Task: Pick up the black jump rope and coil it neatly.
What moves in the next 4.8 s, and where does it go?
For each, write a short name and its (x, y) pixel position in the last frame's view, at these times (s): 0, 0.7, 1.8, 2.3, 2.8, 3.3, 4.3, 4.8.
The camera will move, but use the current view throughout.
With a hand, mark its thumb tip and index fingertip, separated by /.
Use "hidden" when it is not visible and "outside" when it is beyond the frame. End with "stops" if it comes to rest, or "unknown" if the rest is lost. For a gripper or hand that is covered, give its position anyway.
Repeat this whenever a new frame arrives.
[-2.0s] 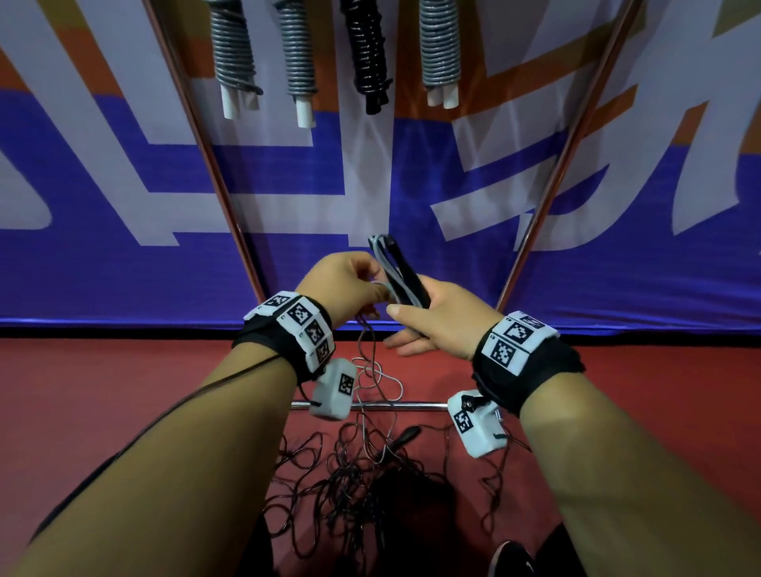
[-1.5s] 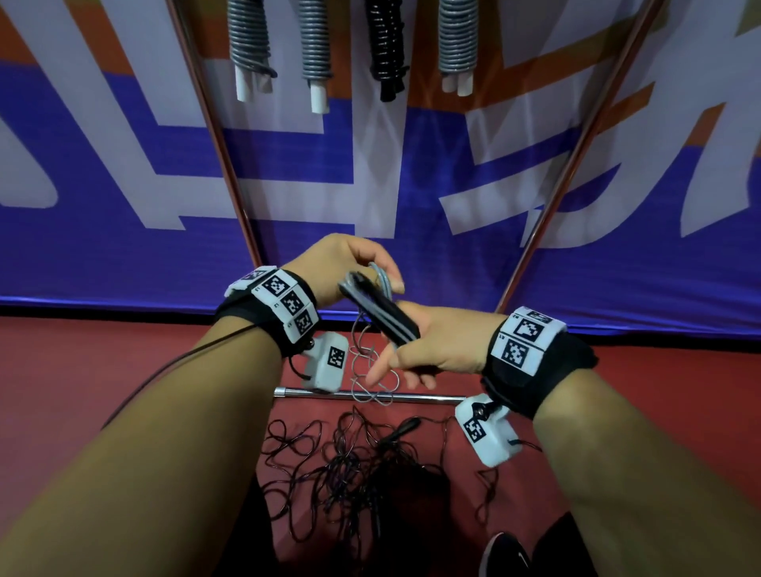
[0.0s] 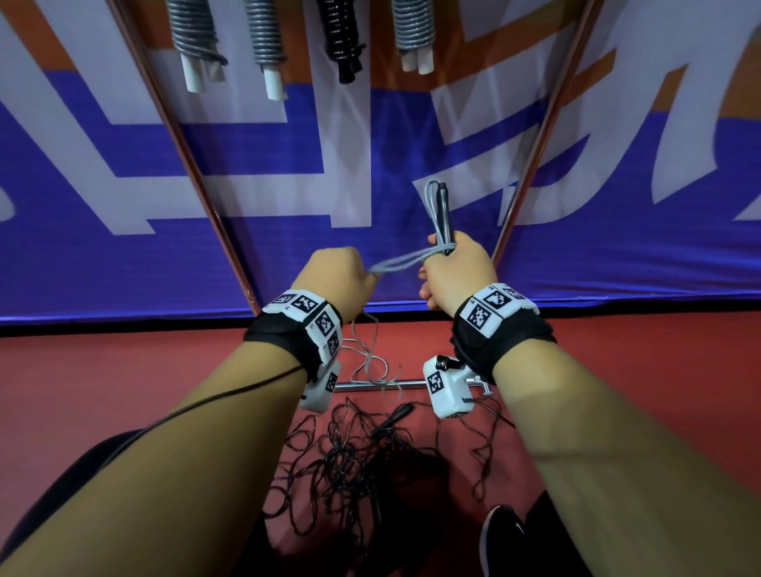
gray jump rope with black handles: (444, 233) (398, 249) (419, 258) (406, 255) (391, 267) (378, 346) (410, 281) (427, 243)
left hand: (374, 271)/(357, 280) (410, 241)/(405, 255) (415, 249)/(412, 288) (400, 274)/(390, 300) (371, 295)/(380, 300) (377, 309)/(385, 303) (387, 314)/(372, 303) (379, 287)/(385, 289)
right hand: (438, 259)/(428, 245) (399, 273)/(407, 256) (421, 279)/(418, 289) (396, 254)/(398, 268) (400, 298)/(397, 292) (400, 370)/(395, 366) (413, 302)/(416, 307) (416, 264)/(419, 264)

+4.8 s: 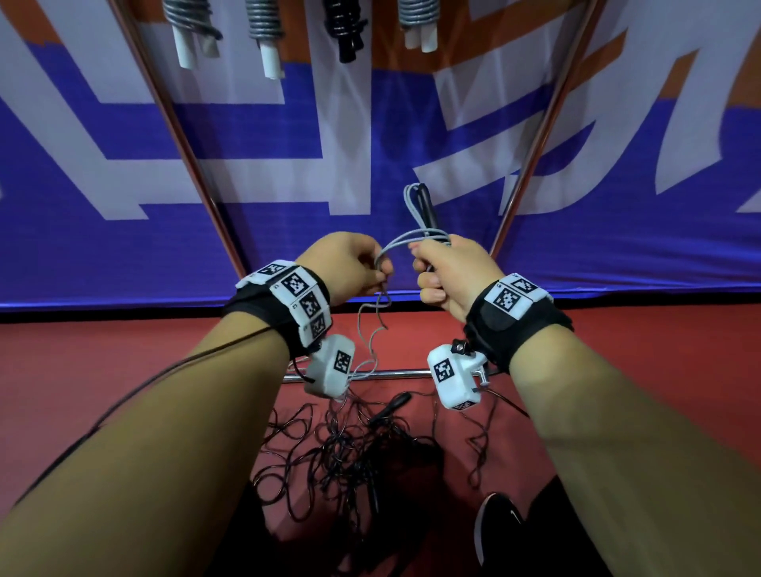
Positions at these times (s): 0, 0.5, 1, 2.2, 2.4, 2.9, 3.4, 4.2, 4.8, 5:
gray jump rope with black handles: (428, 231) (418, 242) (392, 249) (405, 241) (411, 239) (399, 250) (385, 335) (412, 241) (434, 216) (422, 222)
left hand: (379, 276)/(385, 277) (383, 307)/(368, 301) (387, 254)/(384, 226) (424, 291)/(418, 295) (399, 332)/(411, 324) (387, 293)/(373, 288) (370, 295)/(383, 291) (384, 277)/(383, 293) (386, 256)/(400, 249) (381, 286)/(392, 277)
right hand: (417, 253)/(419, 253) (412, 233)/(409, 250) (394, 271)/(399, 273) (401, 256)/(407, 265) (406, 250)/(413, 258) (396, 276)/(406, 277) (406, 361)/(395, 353) (411, 264)/(409, 263) (431, 203)/(425, 225) (418, 217)/(424, 236)

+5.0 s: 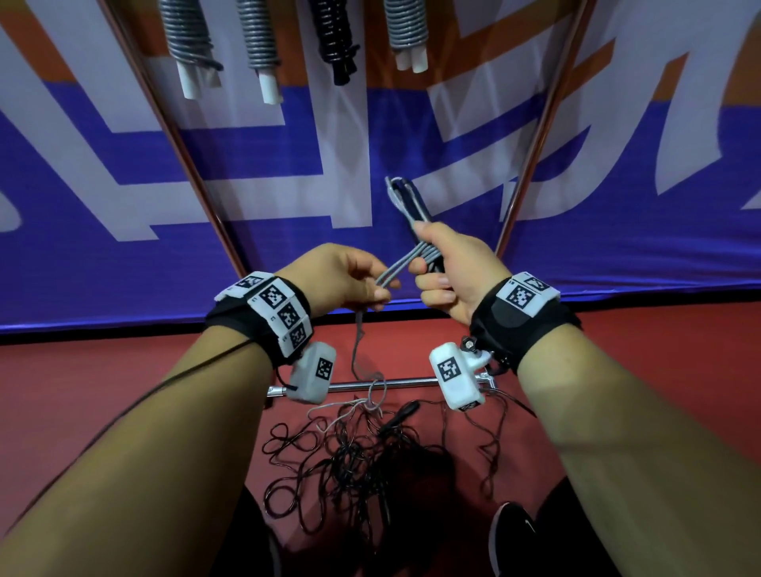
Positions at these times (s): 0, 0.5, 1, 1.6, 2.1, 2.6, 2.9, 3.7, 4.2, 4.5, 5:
gray jump rope with black handles: (420, 233) (379, 300) (404, 304) (436, 245) (428, 242) (423, 250) (414, 255) (400, 257) (412, 260) (395, 279) (386, 331)
left hand: (382, 297)/(392, 288) (361, 284)/(371, 279) (373, 311)/(392, 296) (391, 296)/(383, 286) (379, 261)/(381, 267) (409, 261)/(410, 283) (393, 274)/(403, 295) (373, 332)/(379, 325) (396, 300)/(399, 306) (382, 305)/(383, 304) (368, 300)/(377, 296)
right hand: (416, 229)/(422, 247) (385, 320)/(405, 335) (414, 315)/(429, 331) (428, 253)/(440, 267) (426, 254)/(440, 257) (414, 257)/(435, 257) (405, 275)/(421, 270) (402, 255)/(404, 270) (415, 255)/(412, 268) (395, 269)/(399, 298) (386, 332)/(397, 348)

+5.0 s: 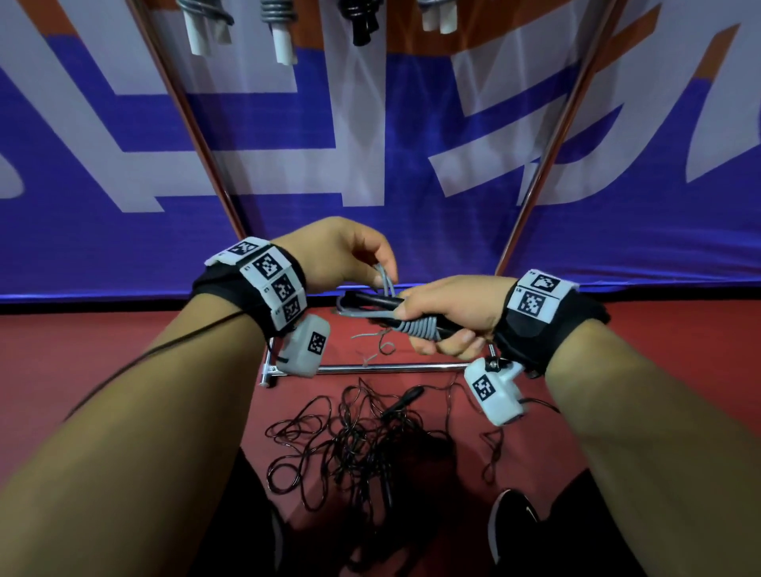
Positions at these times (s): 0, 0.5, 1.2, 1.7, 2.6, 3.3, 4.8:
gray jump rope with black handles: (398, 313) (416, 275) (442, 236) (444, 227) (459, 226) (425, 241) (422, 282)
left hand: (380, 280)/(391, 277) (381, 286)/(384, 273) (409, 262)/(414, 256) (396, 256)/(394, 254) (419, 246)/(409, 254) (413, 272)/(406, 274) (394, 285)/(413, 266)
right hand: (398, 314)/(410, 331) (414, 279)/(434, 288) (436, 241)/(457, 244) (437, 231)/(456, 242) (452, 229)/(458, 243) (426, 229)/(426, 255) (417, 291)/(439, 290)

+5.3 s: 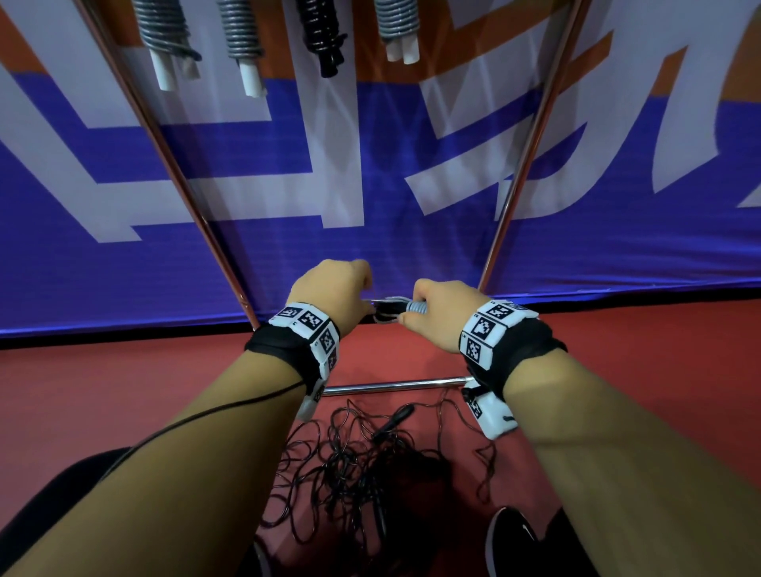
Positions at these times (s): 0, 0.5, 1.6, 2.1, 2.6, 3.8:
gray jump rope with black handles: (402, 308) (424, 270) (425, 252) (429, 245) (433, 238) (395, 295)
left hand: (372, 299)/(363, 287) (386, 323)/(395, 310) (358, 268)/(353, 275) (370, 222)/(379, 254) (386, 251)/(378, 258) (369, 293)/(377, 288)
right hand: (402, 312)/(422, 308) (420, 275)/(440, 276) (420, 253)/(439, 265) (424, 249)/(443, 262) (425, 238)/(436, 255) (388, 276)/(386, 308)

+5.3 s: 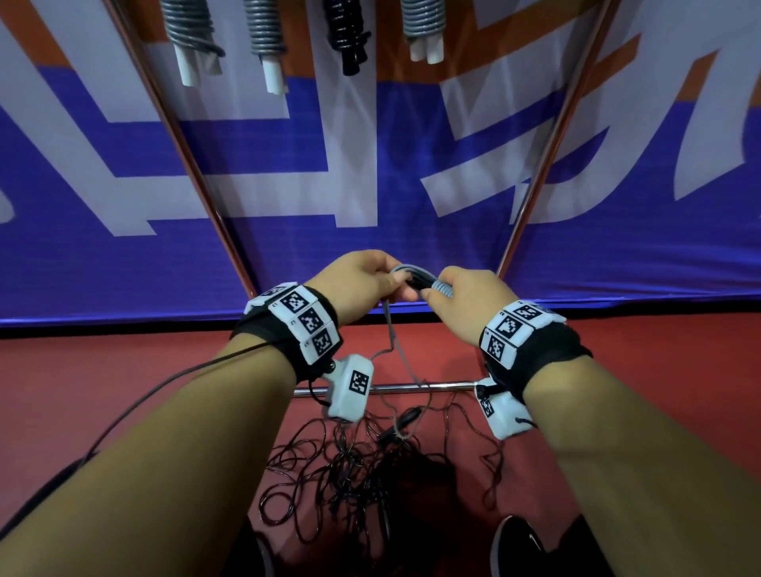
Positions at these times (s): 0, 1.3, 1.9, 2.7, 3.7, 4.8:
gray jump rope with black handles: (430, 283) (426, 268) (423, 280) (411, 313) (435, 276) (437, 272)
left hand: (405, 276)/(407, 283) (408, 287)/(425, 287) (392, 324)/(408, 317) (394, 310)/(406, 303) (404, 298)/(414, 311) (384, 307)/(391, 316)
right hand: (427, 288)/(443, 296) (432, 254)/(432, 277) (415, 255)/(415, 282) (411, 320)/(424, 329) (425, 278)/(437, 277) (424, 275)/(437, 279)

